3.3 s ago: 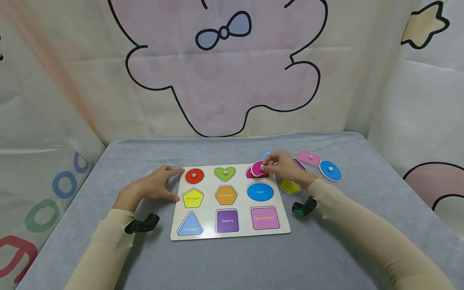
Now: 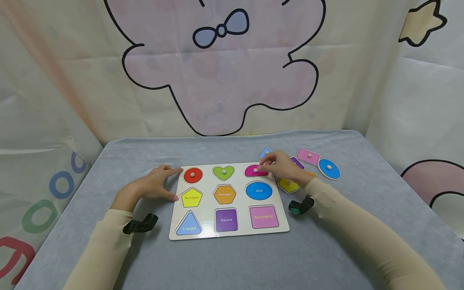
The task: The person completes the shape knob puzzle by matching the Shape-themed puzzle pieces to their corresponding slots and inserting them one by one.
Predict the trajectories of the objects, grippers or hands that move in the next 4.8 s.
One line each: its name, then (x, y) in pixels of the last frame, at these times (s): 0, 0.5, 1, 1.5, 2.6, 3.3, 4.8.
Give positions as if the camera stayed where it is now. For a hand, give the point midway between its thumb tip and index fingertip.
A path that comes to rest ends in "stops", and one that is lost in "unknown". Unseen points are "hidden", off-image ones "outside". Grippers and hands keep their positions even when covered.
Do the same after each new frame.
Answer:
right hand: (263, 168) (275, 170) (288, 177) (293, 184) stops

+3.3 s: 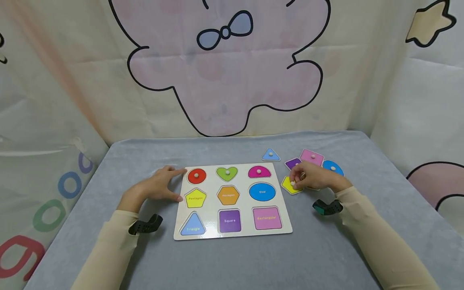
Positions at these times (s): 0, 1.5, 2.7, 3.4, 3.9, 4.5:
yellow pentagon puzzle piece: (291, 185) (291, 185) (276, 172) (261, 170) (248, 174) (234, 182)
right hand: (296, 187) (296, 187) (281, 174) (267, 173) (252, 175) (238, 183)

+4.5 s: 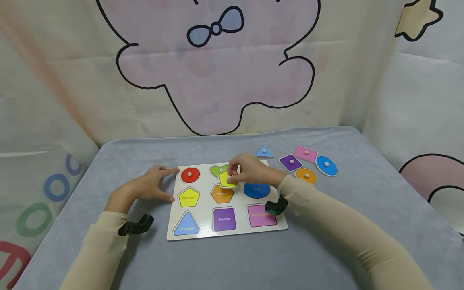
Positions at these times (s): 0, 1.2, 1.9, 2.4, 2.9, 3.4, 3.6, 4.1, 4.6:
yellow pentagon puzzle piece: (228, 180) (198, 192) (187, 198) stops
right hand: (231, 181) (201, 193) (190, 199) (189, 199) (195, 196) (216, 189) (224, 187) (246, 182) (264, 178)

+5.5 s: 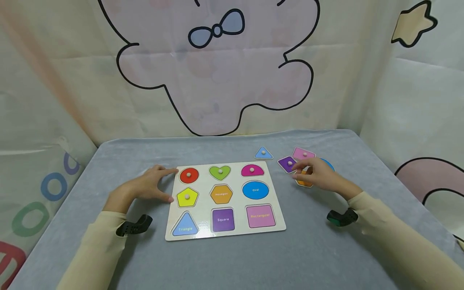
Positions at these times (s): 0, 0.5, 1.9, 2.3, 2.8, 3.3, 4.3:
orange hexagon puzzle piece: (304, 180) (303, 177) (301, 177) (297, 175) (287, 174) (279, 174) (258, 183)
right hand: (296, 175) (308, 178) (307, 178) (303, 177) (292, 176) (284, 176) (263, 184)

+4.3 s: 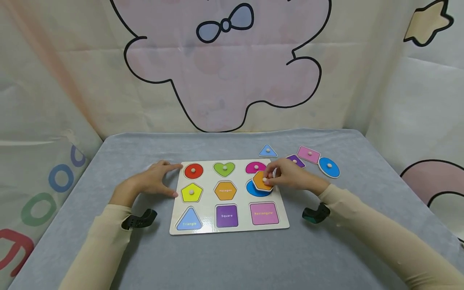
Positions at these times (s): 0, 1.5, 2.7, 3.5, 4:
orange hexagon puzzle piece: (263, 181) (225, 189) stops
right hand: (268, 183) (229, 191) (228, 192) (229, 191) (235, 186)

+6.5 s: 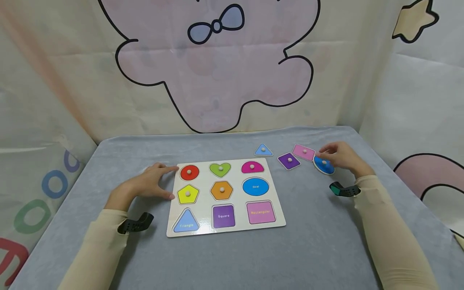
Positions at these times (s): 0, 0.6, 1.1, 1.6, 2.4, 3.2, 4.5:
blue oval puzzle piece: (323, 164) (324, 164) (321, 159) (306, 156) (283, 164) (279, 166) (260, 180)
right hand: (322, 155) (330, 165) (328, 161) (312, 157) (289, 165) (284, 167) (265, 180)

